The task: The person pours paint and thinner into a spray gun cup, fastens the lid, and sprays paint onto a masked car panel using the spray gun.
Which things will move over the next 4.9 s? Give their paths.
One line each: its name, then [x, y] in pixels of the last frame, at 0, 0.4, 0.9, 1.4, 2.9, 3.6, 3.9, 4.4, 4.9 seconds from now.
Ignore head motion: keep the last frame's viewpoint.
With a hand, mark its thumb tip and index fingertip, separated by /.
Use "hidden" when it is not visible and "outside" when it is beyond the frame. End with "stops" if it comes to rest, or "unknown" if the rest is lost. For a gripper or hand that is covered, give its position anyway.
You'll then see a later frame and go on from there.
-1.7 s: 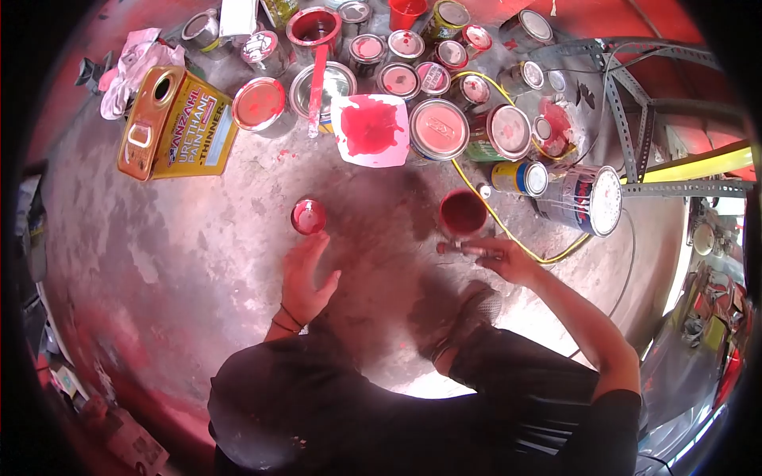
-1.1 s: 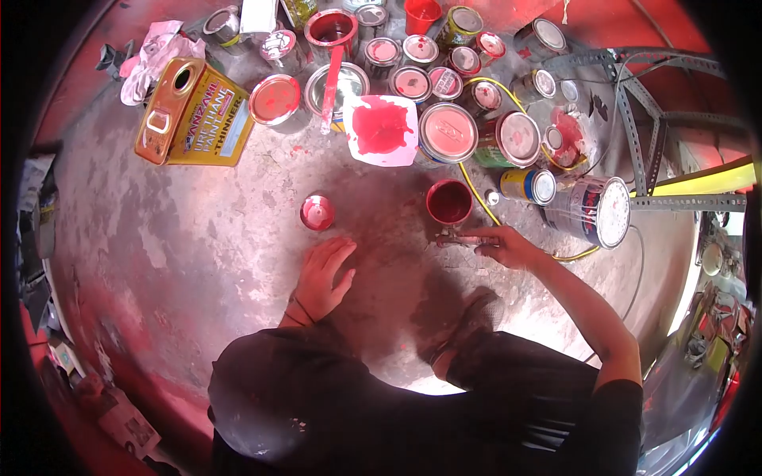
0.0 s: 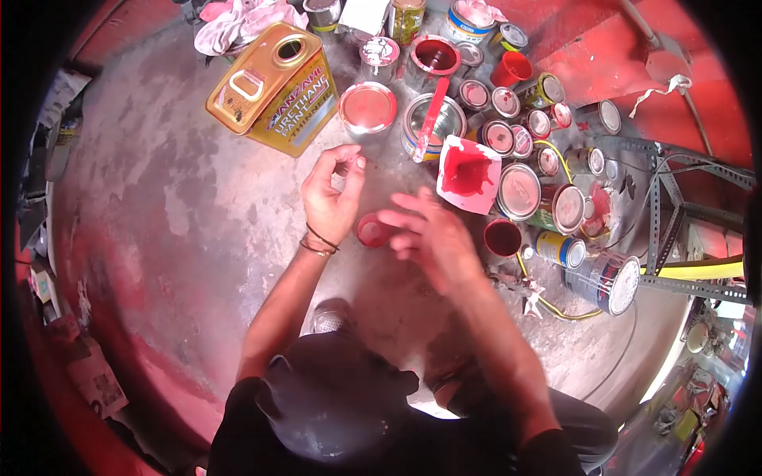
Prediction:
red-coated stir stick: [431, 118] [433, 115] [418, 103] [461, 93] [357, 105] stops
gold rectangular thinner can: [276, 90] [276, 90] [276, 90] [276, 90] [276, 90] [277, 88] [276, 87] [250, 94] [201, 145]
open blue and yellow tin: [432, 125] [432, 125] [432, 125] [432, 125] [432, 125] [428, 111] [430, 105] [456, 72] [408, 146]
left hand: [360, 163]/[354, 150] [372, 261]/[366, 212] [373, 248]/[369, 206] [407, 244]/[406, 202] [362, 220]/[345, 189] [283, 114]/[229, 100] [281, 114]/[228, 101] [256, 124]/[196, 115] [204, 254]/[94, 177]
right hand: [426, 188]/[399, 200] [427, 143]/[400, 152] [421, 152]/[399, 162] [509, 120]/[500, 139] [359, 166]/[370, 170] [427, 128]/[457, 78] [423, 122]/[460, 74] [444, 96]/[497, 40] [414, 201]/[449, 66]

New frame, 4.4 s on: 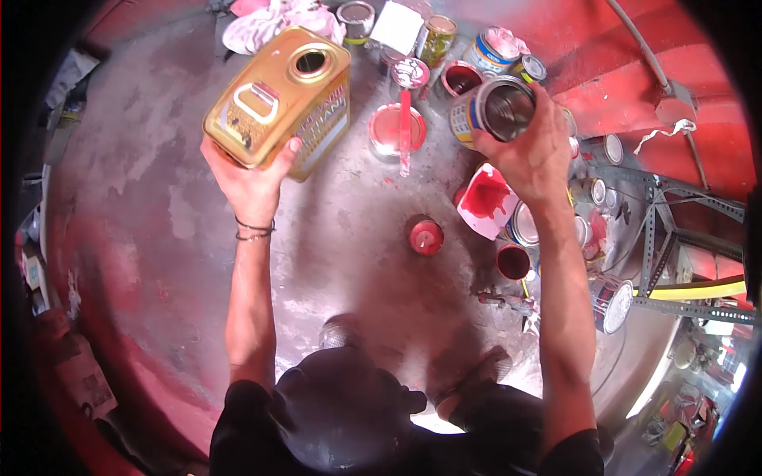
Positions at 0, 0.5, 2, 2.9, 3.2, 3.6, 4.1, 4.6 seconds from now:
gold rectangular thinner can: [281, 102] [236, 181] [177, 396] [192, 357] [245, 294] [219, 251] [209, 219] [273, 124]
open blue and yellow tin: [495, 111] [476, 186] [393, 234] [385, 234] [383, 249] [375, 262] [374, 259] [371, 256]
left hand: [297, 138]/[228, 118] [273, 284]/[124, 178] [261, 381]/[144, 392] [253, 329]/[166, 283] [251, 311]/[155, 205] [243, 291]/[165, 218] [236, 243]/[164, 199] [299, 133]/[230, 100]
right hand: [485, 133]/[537, 86] [483, 243]/[535, 134] [394, 297]/[430, 175] [383, 290]/[417, 186] [384, 300]/[410, 210] [375, 302]/[391, 226] [378, 298]/[392, 225] [375, 295]/[376, 221]

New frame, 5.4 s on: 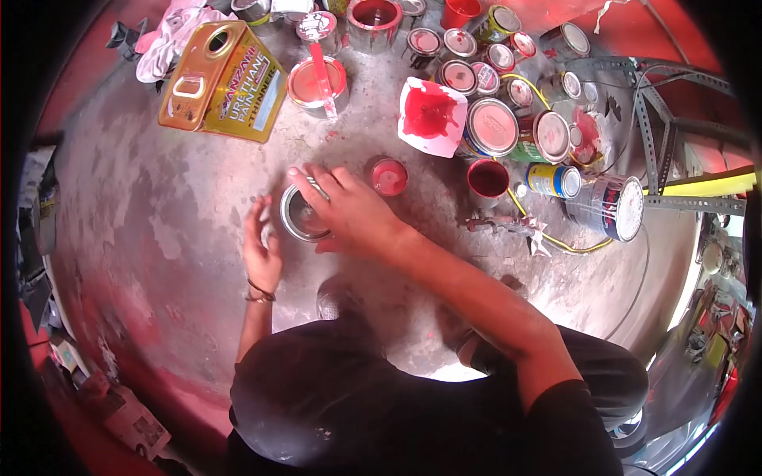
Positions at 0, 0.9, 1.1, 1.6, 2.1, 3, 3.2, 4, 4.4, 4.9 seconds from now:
spray gun with paint cup: [498, 218] [497, 219] [500, 226] [530, 280] [549, 286] [562, 280] [561, 280] [556, 280] [542, 280] [525, 270]
open blue and yellow tin: [310, 209] [344, 229] [371, 235] [488, 201] [532, 187] [619, 210] [620, 210] [605, 212] [552, 193] [415, 213]
left hand: [273, 233]/[259, 198] [372, 248]/[336, 199] [393, 264]/[351, 194] [464, 233]/[464, 139] [511, 216]/[526, 125] [569, 206]/[667, 176] [569, 204]/[670, 182] [557, 205]/[649, 181] [516, 211]/[554, 130] [440, 241]/[396, 174]
right hand: [324, 244]/[298, 175] [509, 234]/[499, 210] [506, 243]/[497, 223] [523, 287]/[515, 268] [534, 293]/[527, 271] [542, 285]/[538, 258] [542, 284]/[538, 257] [536, 285]/[534, 259] [528, 285]/[523, 263] [517, 282]/[511, 259]

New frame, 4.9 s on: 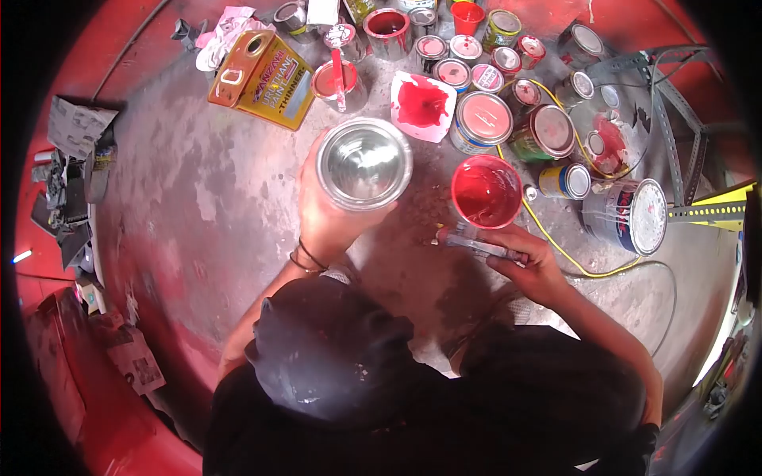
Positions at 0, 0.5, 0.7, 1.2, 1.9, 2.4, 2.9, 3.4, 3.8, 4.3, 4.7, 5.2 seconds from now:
spray gun with paint cup: [479, 236] [510, 225] [511, 222] [507, 229] [504, 238] [517, 251] [517, 254] [526, 260] [522, 256] [508, 245] [511, 248] hidden
paint-stained round cup lid: [396, 168] [396, 168] [396, 168] [399, 167] [445, 183] [508, 207] [509, 210] [517, 215] [512, 211] [492, 197] [487, 205] hidden
open blue and yellow tin: [363, 164] [314, 148] [319, 143] [325, 142] stops
left hand: [396, 200]/[350, 132] [345, 161]/[302, 143] [349, 154]/[307, 140] [403, 189]/[395, 145] [457, 205]/[446, 166] [505, 226]/[505, 202] [507, 234]/[512, 207] [515, 249]/[548, 237] [515, 233]/[538, 220] [505, 219]/[533, 202] [505, 224]/[529, 202] [617, 290]/[636, 277]
right hand: [491, 265]/[482, 236] [516, 256]/[512, 228] [517, 252]/[513, 224] [513, 256]/[507, 231] [517, 263]/[508, 239] [516, 266]/[508, 242] [516, 270]/[507, 247] [516, 272]/[506, 249] [513, 269]/[506, 247] [514, 263]/[507, 241] [516, 265]/[509, 241] [563, 295]/[557, 223]

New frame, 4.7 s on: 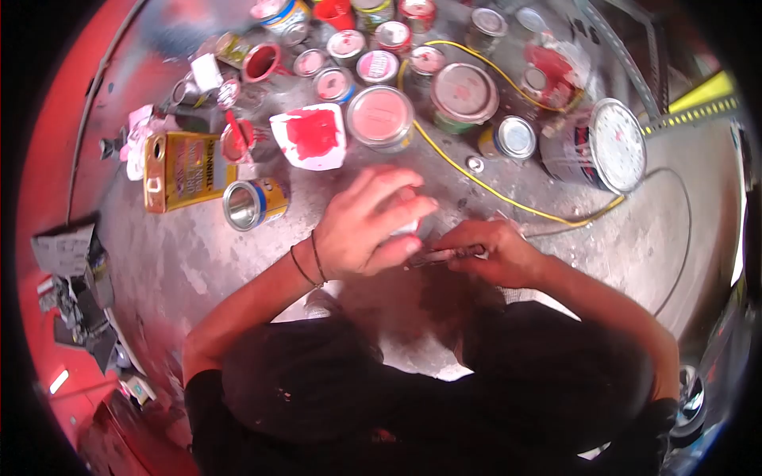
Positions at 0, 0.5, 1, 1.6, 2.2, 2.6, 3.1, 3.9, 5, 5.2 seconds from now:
spray gun with paint cup: [443, 252] hidden hidden hidden hidden hidden hidden hidden outside outside
paint-stained round cup lid: [400, 217] hidden hidden hidden hidden hidden hidden hidden outside outside
left hand: [412, 241]/[429, 208] [384, 421]/[357, 437] unknown
right hand: [456, 267]/[437, 247] [460, 334]/[409, 266] outside unknown

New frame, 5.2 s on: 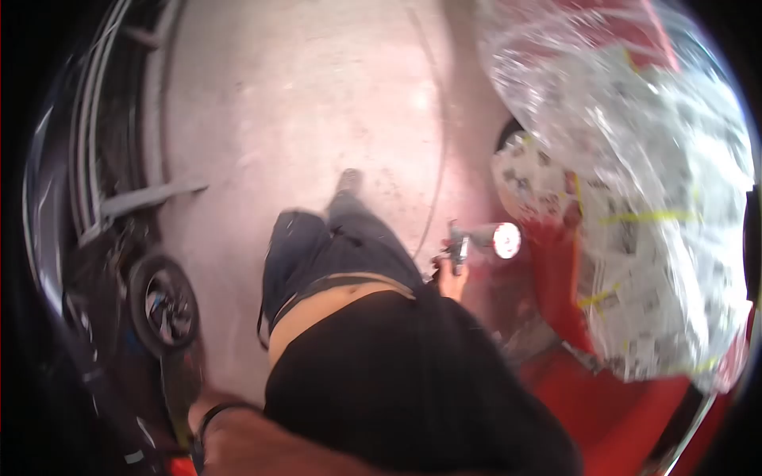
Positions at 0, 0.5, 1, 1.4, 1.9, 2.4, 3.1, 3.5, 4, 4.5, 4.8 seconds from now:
spray gun with paint cup: [464, 248] [472, 79] outside hidden hidden hidden hidden hidden hidden hidden hidden
paint-stained round cup lid: [506, 240] [513, 76] outside hidden hidden hidden hidden hidden hidden hidden hidden
right hand: [443, 258]/[448, 245] [452, 88]/[453, 84] outside unknown

